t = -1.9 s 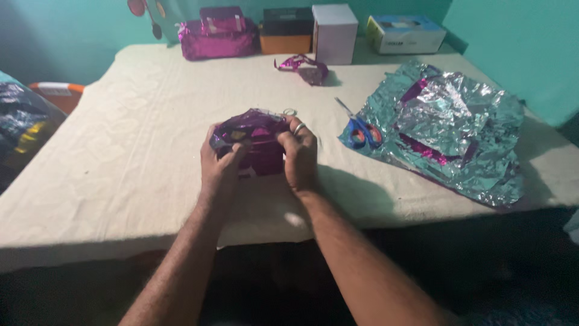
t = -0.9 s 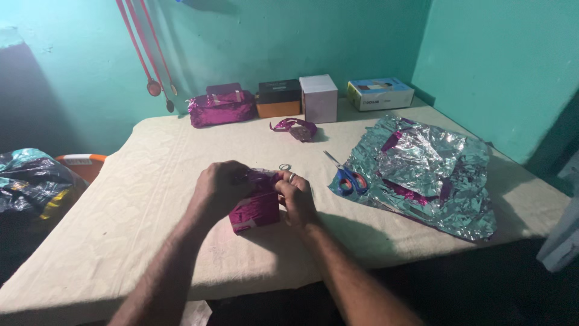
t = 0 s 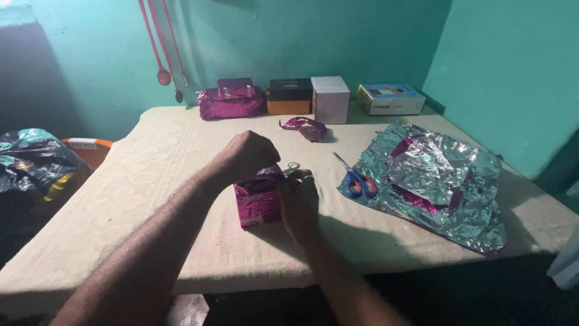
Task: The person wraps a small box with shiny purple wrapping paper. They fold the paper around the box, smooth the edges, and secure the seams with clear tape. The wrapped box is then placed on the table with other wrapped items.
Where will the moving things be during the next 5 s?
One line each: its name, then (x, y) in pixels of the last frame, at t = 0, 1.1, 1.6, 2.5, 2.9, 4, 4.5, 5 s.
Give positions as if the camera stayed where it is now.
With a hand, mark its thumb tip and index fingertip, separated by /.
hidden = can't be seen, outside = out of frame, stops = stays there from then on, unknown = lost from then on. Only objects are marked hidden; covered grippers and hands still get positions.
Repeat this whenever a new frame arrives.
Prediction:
small roll of clear tape: (297, 261) (297, 261) (297, 261) (297, 261) (297, 261) (297, 261) (297, 261) (302, 212)
left hand: (271, 161)/(276, 158) (263, 172)/(271, 152) (241, 138)/(248, 124) (244, 200)/(239, 164) (249, 189)/(247, 168) (268, 175)/(268, 172) (266, 177)/(263, 174) (266, 177)/(262, 174)
right hand: (280, 181)/(288, 181) (269, 190)/(277, 191) (274, 195)/(271, 180) (276, 192)/(275, 185) (276, 193)/(275, 187) (273, 193)/(269, 186) (313, 210)/(312, 204) (312, 218)/(306, 209)

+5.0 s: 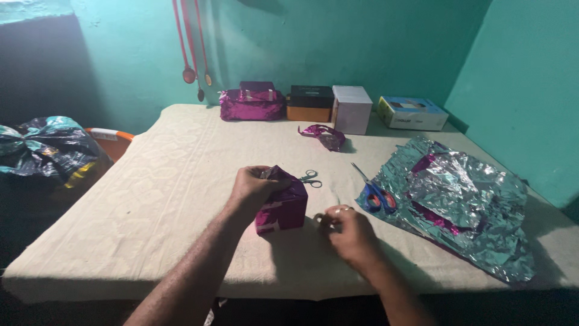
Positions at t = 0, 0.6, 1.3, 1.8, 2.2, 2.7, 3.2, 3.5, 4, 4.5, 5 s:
small roll of clear tape: (321, 221) (303, 183) (300, 189) (297, 192) (298, 195) (303, 185) (303, 185) (305, 169) (301, 169) (286, 180) (287, 181)
left hand: (287, 183)/(283, 179) (286, 181)/(284, 180) (280, 173)/(278, 184) (283, 184)/(288, 187) (277, 180)/(278, 187) (275, 171)/(269, 166) (283, 210)/(290, 183) (283, 204)/(287, 190) stops
right hand: (330, 229)/(324, 219) (309, 193)/(307, 194) (302, 194)/(305, 192) (296, 192)/(297, 195) (295, 199)/(302, 201) (301, 184)/(308, 194) (305, 180)/(305, 188) (305, 169)/(303, 171) (298, 170)/(291, 169) (282, 184)/(278, 176) (297, 189)/(281, 155)

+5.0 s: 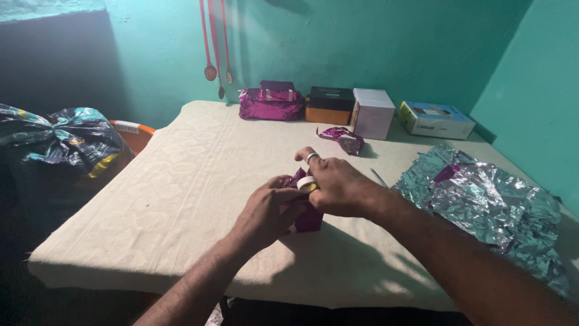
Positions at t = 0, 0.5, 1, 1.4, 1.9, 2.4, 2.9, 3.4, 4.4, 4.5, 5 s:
small box wrapped in purple foil: (304, 209) (303, 209) (302, 211) (301, 211) (299, 211) (294, 215) (291, 201) stops
small roll of clear tape: (307, 185) (296, 192) (297, 195) hidden hidden hidden hidden (239, 229) hidden hidden (252, 233)
left hand: (301, 208)/(305, 192) (297, 194)/(291, 191) (298, 193)/(298, 187) (293, 209)/(311, 194) (311, 210)/(307, 196) (304, 201)/(300, 192) (238, 199)/(247, 191) (247, 229)/(240, 205) (283, 176)/(276, 166) (284, 175)/(276, 164) (287, 172)/(279, 165)
right hand: (316, 193)/(302, 158) (320, 198)/(303, 168) (324, 204)/(312, 186) (322, 205)/(315, 186) (305, 213)/(310, 179) (311, 206)/(310, 196) (308, 213)/(304, 210) (313, 215)/(307, 186) (307, 219)/(296, 202) (302, 221)/(298, 213) (298, 219)/(299, 216)

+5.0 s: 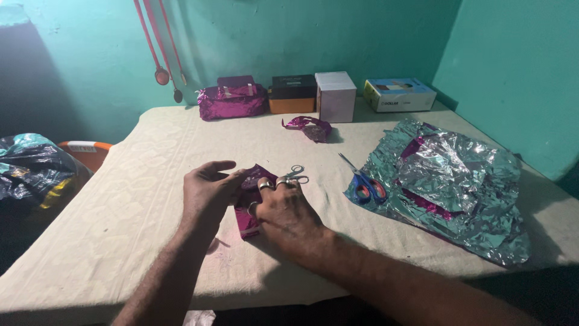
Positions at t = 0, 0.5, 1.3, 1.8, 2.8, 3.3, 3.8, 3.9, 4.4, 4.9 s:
small roll of clear tape: (211, 245) (211, 245) (211, 245) (211, 245) (211, 245) (204, 235) (233, 196) (240, 199) (236, 198) (245, 195)
left hand: (243, 171)/(236, 165) (222, 194)/(220, 187) (243, 210)/(246, 198) (243, 190)/(234, 169) (238, 149)/(237, 139) (207, 254)/(205, 218) (240, 211)/(236, 190) (245, 211)/(239, 190) (245, 207)/(240, 198) (252, 219)/(241, 193)
right hand: (262, 218)/(263, 215) (256, 228)/(249, 196) (267, 220)/(243, 182) (276, 215)/(254, 190) (271, 224)/(272, 217) (277, 216)/(254, 188) (267, 223)/(254, 187) (275, 221)/(255, 188) (264, 190)/(263, 190) (247, 202)/(242, 205)

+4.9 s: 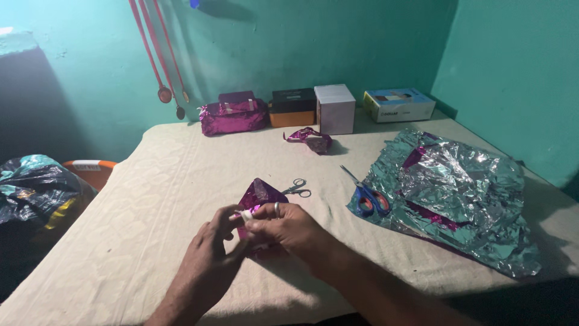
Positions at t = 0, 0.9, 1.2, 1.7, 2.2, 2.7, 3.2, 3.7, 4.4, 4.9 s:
small box wrapped in purple foil: (262, 213) (262, 213) (262, 213) (256, 221) (264, 227) (263, 229) (260, 227) (266, 220) stops
small roll of clear tape: (246, 218) (255, 225) (255, 230) (277, 227) (271, 194) hidden hidden hidden hidden (281, 211)
left hand: (255, 240)/(243, 212) (242, 228)/(239, 227) (237, 230)/(243, 228) (237, 232)/(243, 226) (233, 237)/(238, 230) (235, 236)/(238, 229) (236, 229)/(250, 211) (252, 241)/(255, 224) (256, 243)/(256, 214) (253, 239)/(249, 207)
right hand: (249, 223)/(244, 225) (261, 242)/(258, 233) (264, 249)/(269, 241) (262, 239)/(255, 229) (252, 204)/(250, 202) (263, 218)/(256, 216) (274, 218)/(277, 222) (279, 212)/(281, 216) (278, 215)/(272, 216) (270, 212)/(266, 212)

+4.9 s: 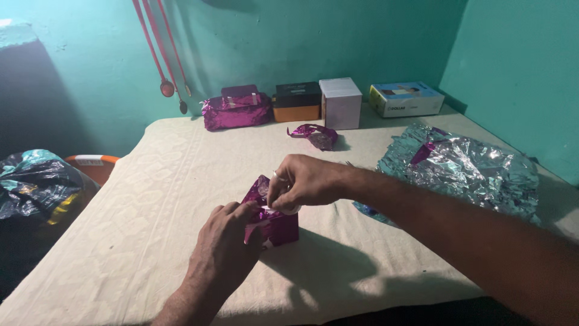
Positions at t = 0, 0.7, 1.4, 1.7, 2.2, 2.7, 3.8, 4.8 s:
small roll of clear tape: (289, 207) (271, 202) hidden hidden hidden hidden hidden (291, 198)
left hand: (259, 235)/(255, 203) (249, 217)/(250, 215) (246, 212)/(251, 209) (238, 214)/(251, 201) (263, 241)/(253, 205) (264, 241)/(259, 217) (251, 212)/(254, 203) (254, 231)/(263, 214)
right hand: (277, 208)/(272, 208) (268, 217)/(256, 211) (268, 210)/(257, 209) (271, 213)/(263, 219) (263, 215)/(276, 215) (269, 219)/(280, 218) (280, 217)/(261, 218) (289, 190)/(274, 186)

